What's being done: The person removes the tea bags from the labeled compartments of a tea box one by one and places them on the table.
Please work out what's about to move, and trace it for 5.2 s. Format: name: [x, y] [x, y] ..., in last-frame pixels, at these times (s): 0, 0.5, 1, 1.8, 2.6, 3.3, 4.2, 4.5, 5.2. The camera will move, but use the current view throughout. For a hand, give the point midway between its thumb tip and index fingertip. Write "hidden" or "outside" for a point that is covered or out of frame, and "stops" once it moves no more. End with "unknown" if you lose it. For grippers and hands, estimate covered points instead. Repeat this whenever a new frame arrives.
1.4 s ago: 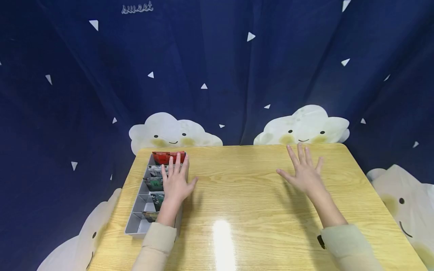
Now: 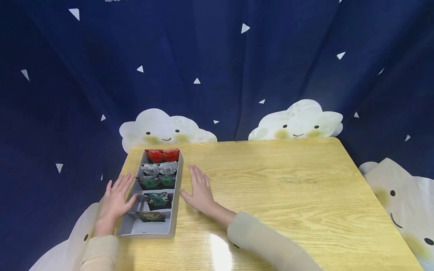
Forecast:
gray divided tea box: [155, 191] [155, 191] [154, 191] [159, 190] [180, 189] [204, 188] [235, 190] [239, 191] [245, 192]
left hand: [137, 185] [134, 188] [136, 188] [142, 187] [161, 187] [184, 187] [214, 187] [218, 188] [224, 190]
right hand: [187, 177] [174, 185] [175, 187] [182, 184] [201, 181] [225, 181] [255, 185] [260, 187] [266, 187]

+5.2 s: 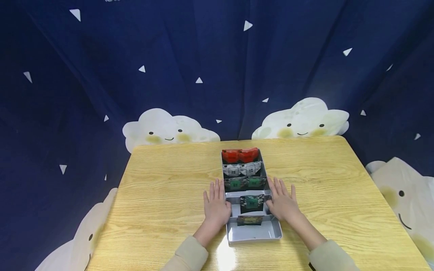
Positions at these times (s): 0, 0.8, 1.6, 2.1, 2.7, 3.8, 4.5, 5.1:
yellow-label tea bag: [249, 221] [249, 221] [249, 221] [249, 221] [257, 228] [256, 226] [215, 188] [208, 181]

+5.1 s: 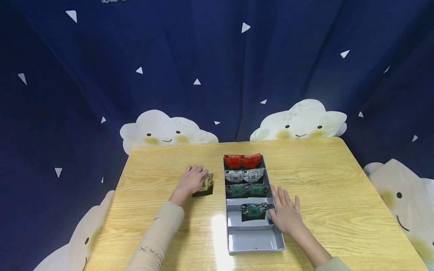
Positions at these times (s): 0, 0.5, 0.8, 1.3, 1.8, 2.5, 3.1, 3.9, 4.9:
yellow-label tea bag: [205, 184] [213, 181] stops
teal-label tea bag: [254, 212] [254, 212] [254, 212] [254, 212] [254, 212] [254, 212] [258, 212] [255, 213] [220, 193]
left hand: [208, 176] [213, 171] [214, 173] [215, 175] [215, 171] [248, 189] [259, 208] [255, 207] [219, 188]

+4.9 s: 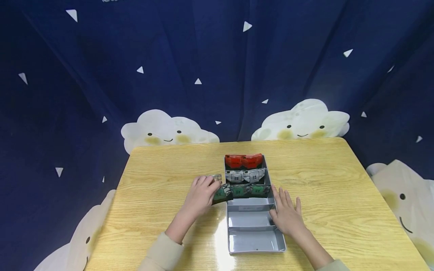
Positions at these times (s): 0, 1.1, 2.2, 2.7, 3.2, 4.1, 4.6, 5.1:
teal-label tea bag: [221, 193] [190, 188] [193, 187] [188, 188] stops
left hand: [220, 188] [190, 178] [192, 176] [211, 170] [238, 182] [245, 189] [243, 189] [238, 182]

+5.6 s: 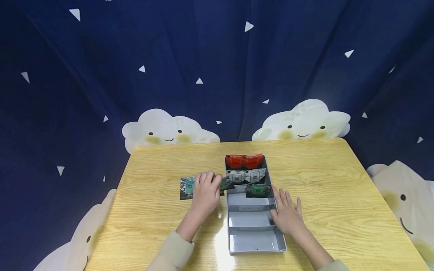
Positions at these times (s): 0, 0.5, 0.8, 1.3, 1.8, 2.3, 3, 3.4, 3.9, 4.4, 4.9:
green-label tea bag: [224, 184] [210, 194] [211, 203] [216, 213] [219, 212] [219, 213] [213, 211] stops
left hand: [222, 181] [208, 189] [212, 196] [217, 202] [218, 202] [220, 200] [218, 196] [225, 187] [247, 186] [263, 187] [265, 187]

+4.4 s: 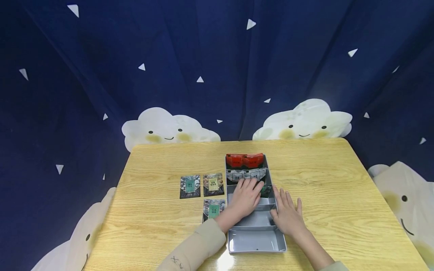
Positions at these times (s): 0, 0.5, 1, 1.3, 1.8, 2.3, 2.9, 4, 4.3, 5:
green-label tea bag: [264, 191] [266, 191] [266, 192] [265, 195] [261, 191] [239, 186] [202, 197] [193, 213] stops
left hand: [263, 187] [265, 187] [265, 189] [265, 189] [261, 183] [237, 178] [201, 188] [194, 201] [193, 202] [196, 196]

